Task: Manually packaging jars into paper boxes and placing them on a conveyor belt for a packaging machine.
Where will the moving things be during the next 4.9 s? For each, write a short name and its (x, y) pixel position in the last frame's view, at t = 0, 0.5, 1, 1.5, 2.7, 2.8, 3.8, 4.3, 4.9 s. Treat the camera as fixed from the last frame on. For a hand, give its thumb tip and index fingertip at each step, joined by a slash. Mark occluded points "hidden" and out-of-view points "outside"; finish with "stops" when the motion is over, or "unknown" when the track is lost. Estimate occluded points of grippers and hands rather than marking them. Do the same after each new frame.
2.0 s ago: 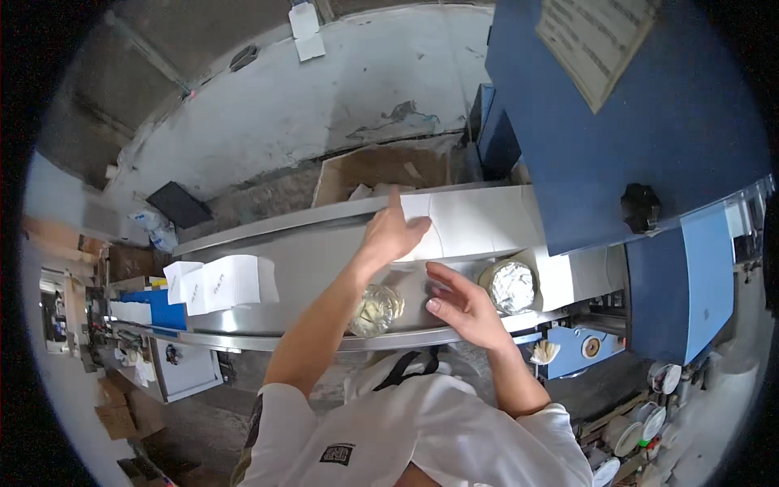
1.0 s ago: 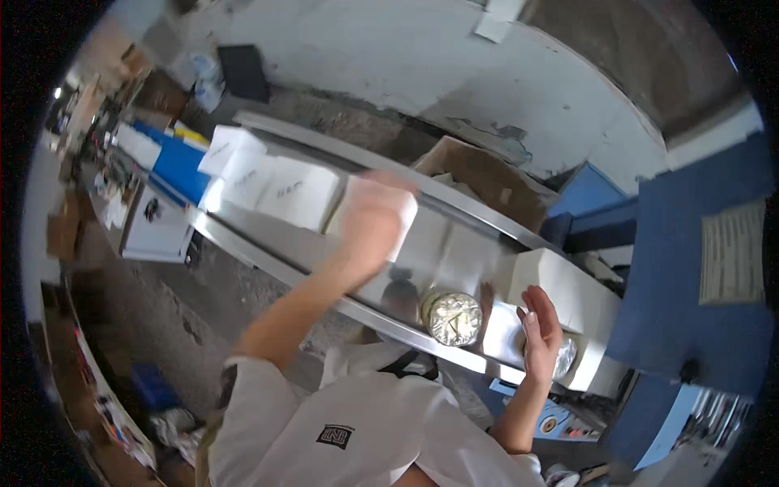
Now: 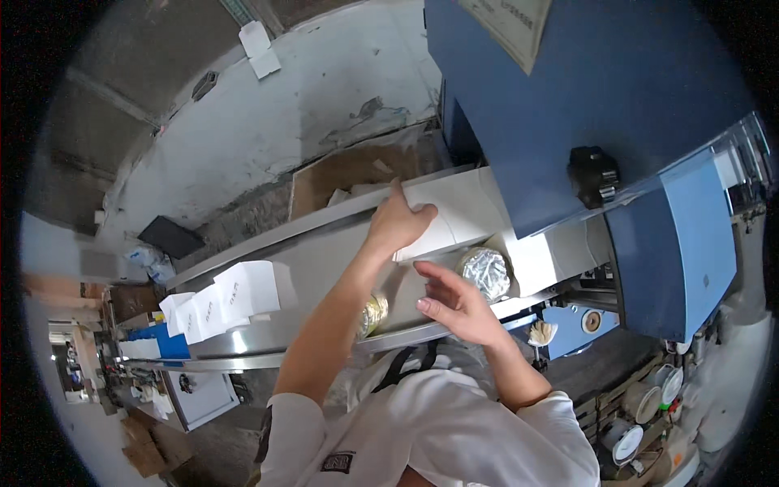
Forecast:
white printed paper stack: (426, 228) (367, 236) (274, 274) (284, 269) stops
white printed paper stack: hidden hidden hidden hidden (283, 238) (270, 270) (309, 449) (224, 439) (146, 370)
gold tape-wrapped cylinder: (371, 313) (371, 313) (371, 313) (371, 313) (407, 248) (449, 220) (462, 202) stops
left hand: (436, 209)/(396, 182) (332, 236)/(329, 215) (318, 264)/(320, 249) (427, 197)/(407, 193) (254, 250)/(261, 210) (244, 282)/(251, 241) (305, 429)/(308, 404) (235, 439)/(234, 412) (194, 429)/(197, 425)
right hand: (424, 304)/(423, 266) (426, 267)/(430, 235) (439, 249)/(447, 223) (385, 298)/(392, 259) (403, 274)/(408, 228) (433, 239)/(447, 198) (345, 444)/(346, 424) (250, 430)/(257, 415) (150, 358)/(153, 348)

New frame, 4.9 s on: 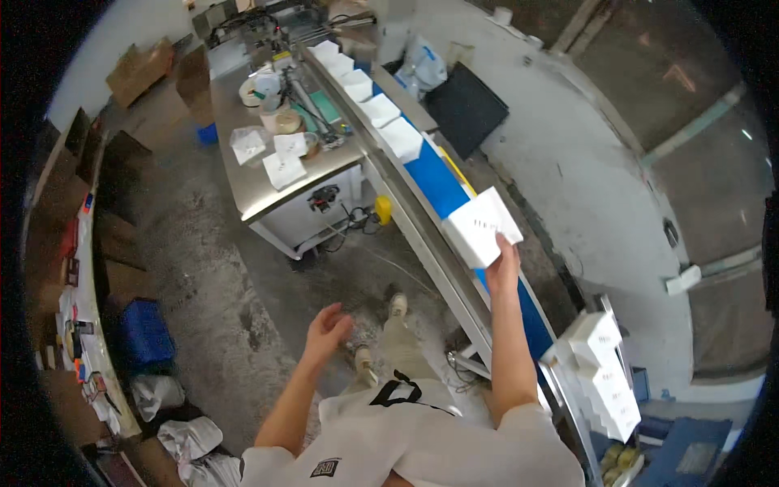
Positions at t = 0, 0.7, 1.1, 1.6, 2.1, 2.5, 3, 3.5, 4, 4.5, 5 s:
white printed paper stack: (594, 338) (594, 338) (594, 338) (594, 338) (594, 338) (583, 298) (546, 269) (442, 199) (427, 196) (474, 218) (474, 218)
white printed paper stack: (602, 371) (602, 371) (602, 371) (602, 371) (602, 371) (553, 337) (594, 342) (594, 342) (594, 342) (594, 342) (548, 268)
white printed paper stack: (611, 392) (611, 392) (611, 392) (611, 392) (611, 392) (572, 369) (616, 362) (616, 362) (616, 362) (616, 362) (564, 323)
white printed paper stack: (618, 408) (618, 408) (618, 408) (618, 408) (618, 408) (606, 390) (629, 369) (629, 369) (629, 369) (629, 369) (605, 353)
white printed paper stack: (624, 421) (624, 421) (624, 421) (624, 421) (624, 421) (621, 404) (639, 389) (639, 389) (639, 389) (639, 389) (623, 384)
white printed paper stack: (483, 228) (418, 175) (415, 176) (407, 155) stops
left hand: (351, 321)/(344, 307) (357, 289)/(344, 284) (361, 266)/(353, 256) (447, 207)/(454, 207) (559, 270)/(546, 273) (570, 279)/(563, 284) (549, 256)/(540, 252) (455, 182)/(452, 189) (455, 176)/(442, 176) (512, 193)/(507, 196) (559, 237)/(554, 249)
right hand: (502, 235)/(502, 227) (431, 184)/(432, 185) (429, 183)/(439, 195) (491, 212)/(488, 213) (634, 415)/(632, 418) (630, 406)/(625, 408) (638, 356)/(645, 348) (465, 198)/(461, 207) (455, 200)/(465, 208) (664, 361)/(669, 371) (652, 378)/(640, 387)

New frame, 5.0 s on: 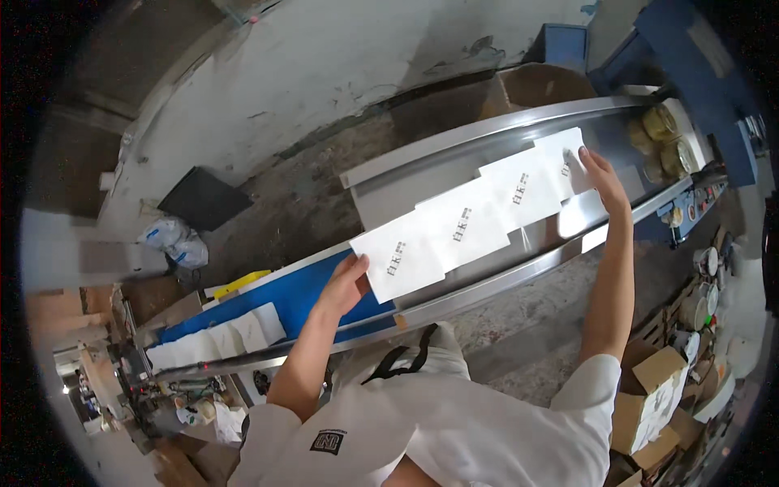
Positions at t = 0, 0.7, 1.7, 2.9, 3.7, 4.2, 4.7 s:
white printed paper stack: (397, 258) (383, 280) stops
white printed paper stack: (463, 224) (505, 211) (505, 211) (436, 263) (454, 249) stops
white printed paper stack: (520, 189) (539, 191) (539, 191) (539, 191) (539, 191) (498, 212) (443, 191)
white printed paper stack: (564, 164) (566, 172) (566, 172) (566, 172) (566, 172) (532, 185) (529, 188)
left hand: (364, 254)/(377, 247) (375, 270)/(372, 268) (425, 232)/(424, 227) (436, 254)/(434, 250) (469, 214)/(453, 216) (475, 222)/(467, 216) (434, 196)/(429, 196)
right hand: (583, 149)/(580, 151) (392, 263)/(392, 253) (584, 164)/(588, 161) (448, 253)/(442, 245) (592, 168)/(591, 162) (555, 187)/(546, 172) (579, 188)/(574, 171)

